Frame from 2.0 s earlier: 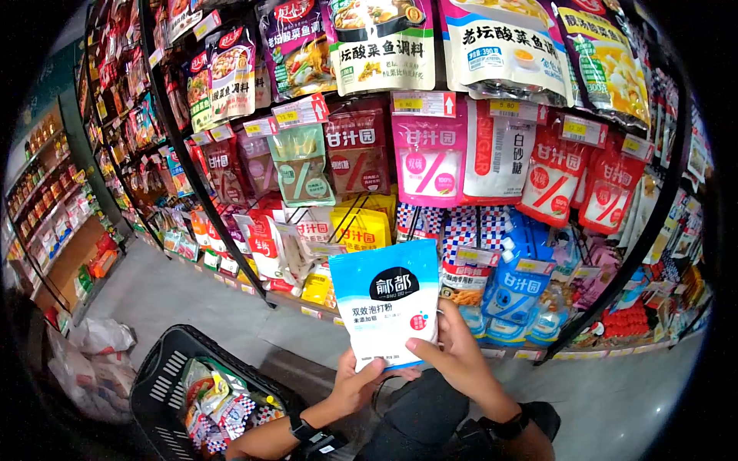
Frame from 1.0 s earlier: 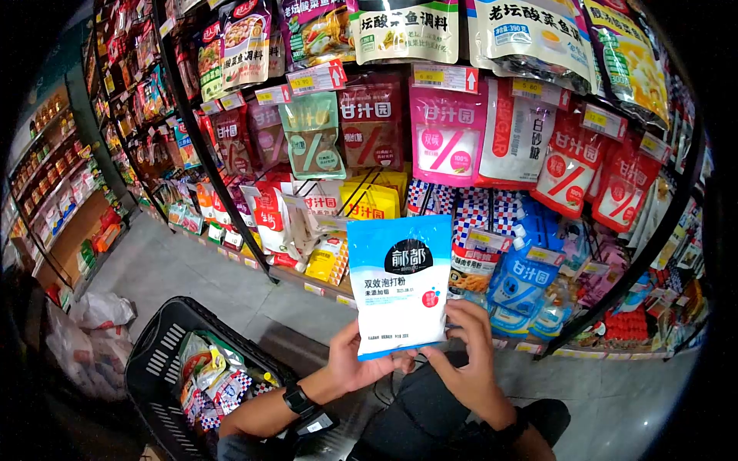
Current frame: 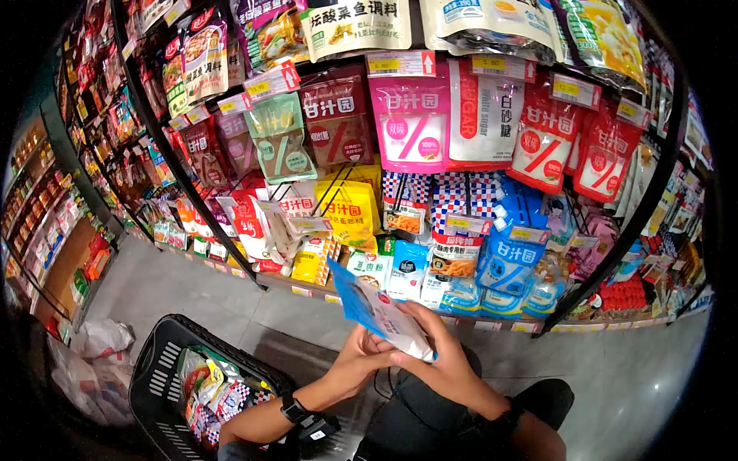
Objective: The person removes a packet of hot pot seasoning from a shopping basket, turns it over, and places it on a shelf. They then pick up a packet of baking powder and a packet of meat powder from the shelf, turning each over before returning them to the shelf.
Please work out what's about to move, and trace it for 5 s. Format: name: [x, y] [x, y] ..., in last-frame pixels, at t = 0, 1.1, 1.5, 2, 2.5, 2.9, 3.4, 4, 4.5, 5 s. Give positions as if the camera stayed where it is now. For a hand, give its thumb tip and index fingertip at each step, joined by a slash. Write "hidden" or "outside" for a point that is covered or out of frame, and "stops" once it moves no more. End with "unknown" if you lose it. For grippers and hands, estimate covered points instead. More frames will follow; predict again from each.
blue and white baking powder packet: [378, 313] [418, 299] stops
left hand: [398, 350]/[384, 301] [400, 354]/[403, 329] stops
right hand: [396, 357]/[408, 300] [457, 305]/[426, 303] [465, 301]/[426, 304] [462, 303]/[425, 303] [462, 303]/[425, 302] [461, 304]/[423, 304] [446, 318]/[421, 310] [439, 323]/[419, 312] [453, 309]/[423, 301] [453, 309]/[426, 300]

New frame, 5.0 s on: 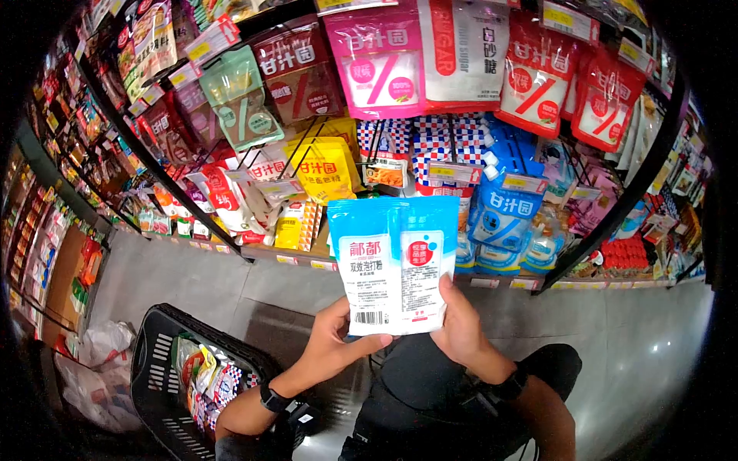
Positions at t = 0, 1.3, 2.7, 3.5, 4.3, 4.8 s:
blue and white baking powder packet: [393, 267] [361, 295] [377, 302] [379, 301] [380, 305] [381, 309]
left hand: [386, 336]/[382, 300] [383, 320]/[351, 275] [370, 316]/[362, 292] stops
right hand: [441, 274]/[408, 263] [393, 320]/[375, 309] [416, 286]/[388, 295] [393, 316]/[390, 280] [401, 324]/[392, 287] [404, 326]/[392, 287]

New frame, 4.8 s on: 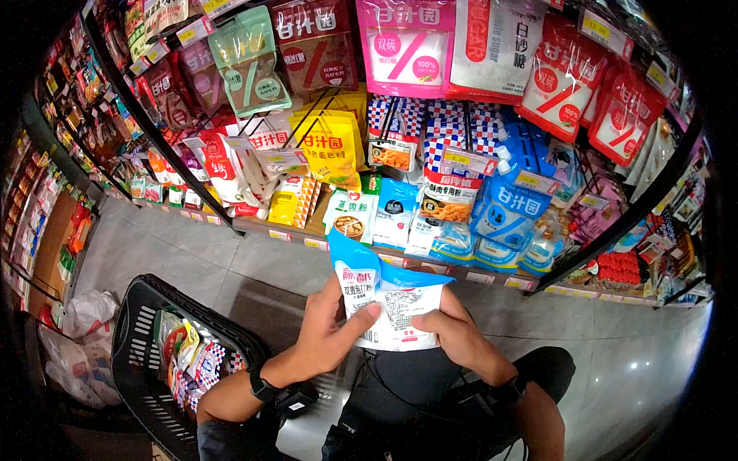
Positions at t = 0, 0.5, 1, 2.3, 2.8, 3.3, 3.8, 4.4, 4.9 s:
blue and white baking powder packet: [387, 296] [389, 294] [389, 293] [390, 282] [399, 286] [408, 288] [398, 290] [352, 252] [425, 261]
right hand: [412, 317]/[400, 274] [416, 310]/[399, 278] [402, 312]/[394, 282] [409, 296]/[407, 260] [396, 305]/[422, 245] [419, 284]/[433, 245] [417, 280]/[428, 245] [404, 299]/[405, 253] [422, 313]/[407, 265]

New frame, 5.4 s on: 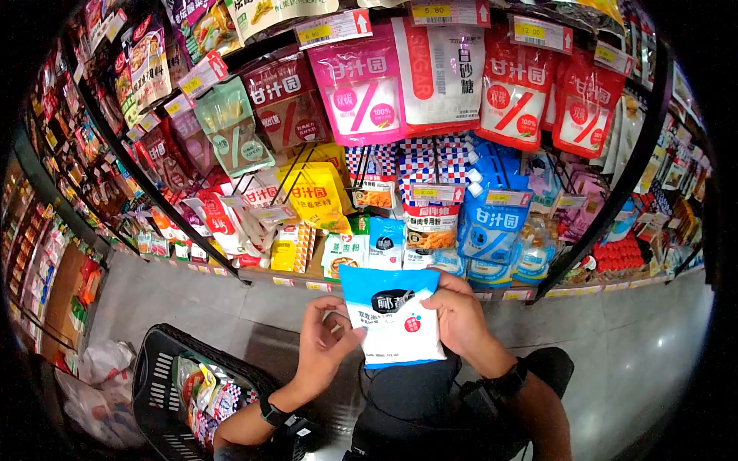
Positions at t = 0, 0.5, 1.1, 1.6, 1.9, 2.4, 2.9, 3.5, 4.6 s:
blue and white baking powder packet: [392, 315] [407, 307] [405, 287] [400, 285] [395, 288] [400, 286] [396, 285] [394, 283] [381, 283]
left hand: [356, 326]/[347, 302] [389, 362]/[389, 320] [379, 350]/[370, 304] [372, 340]/[366, 304] [368, 338]/[364, 309] [374, 340]/[376, 315] [381, 346]/[376, 318] [378, 341]/[369, 313] [371, 335]/[364, 308]
right hand: [428, 298]/[410, 270] [442, 279]/[429, 259] [408, 285]/[413, 268] [433, 269]/[414, 275] [441, 264]/[415, 276] [444, 264]/[417, 266] [424, 279]/[414, 281] [421, 274]/[417, 274] [423, 280]/[414, 277]

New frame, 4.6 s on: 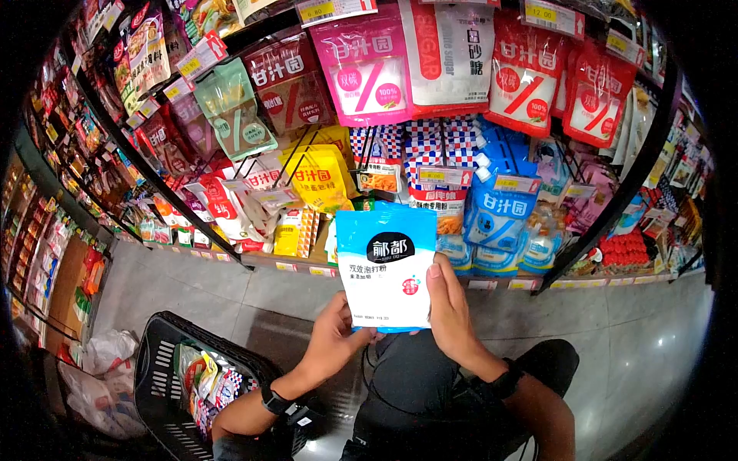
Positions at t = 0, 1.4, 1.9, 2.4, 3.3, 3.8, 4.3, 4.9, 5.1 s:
right hand: [430, 265]/[420, 262] [428, 263]/[414, 258] [419, 270]/[414, 259] [413, 278]/[416, 257] stops

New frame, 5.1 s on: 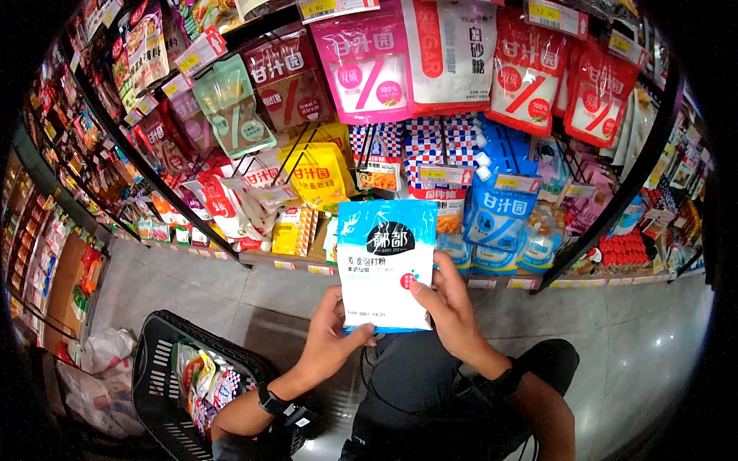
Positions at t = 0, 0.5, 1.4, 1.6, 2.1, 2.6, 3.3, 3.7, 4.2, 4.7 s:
blue and white baking powder packet: [386, 266] [359, 281] [345, 269] [346, 268] [347, 269] [352, 272] [368, 290] [382, 296] [410, 264] [460, 261]
left hand: [374, 324]/[362, 292] [365, 329]/[356, 287] [357, 317]/[345, 284] [358, 317]/[348, 286] [363, 317]/[352, 287] [361, 314]/[350, 285] [374, 332]/[365, 301] [382, 341]/[374, 305] [368, 324]/[357, 285] [362, 320]/[364, 305]
right hand: [413, 280]/[415, 256] [406, 298]/[394, 268] outside outside outside [410, 394]/[337, 365] [444, 285]/[424, 204] [454, 265]/[424, 216] [486, 216]/[462, 195] [480, 237]/[463, 229]

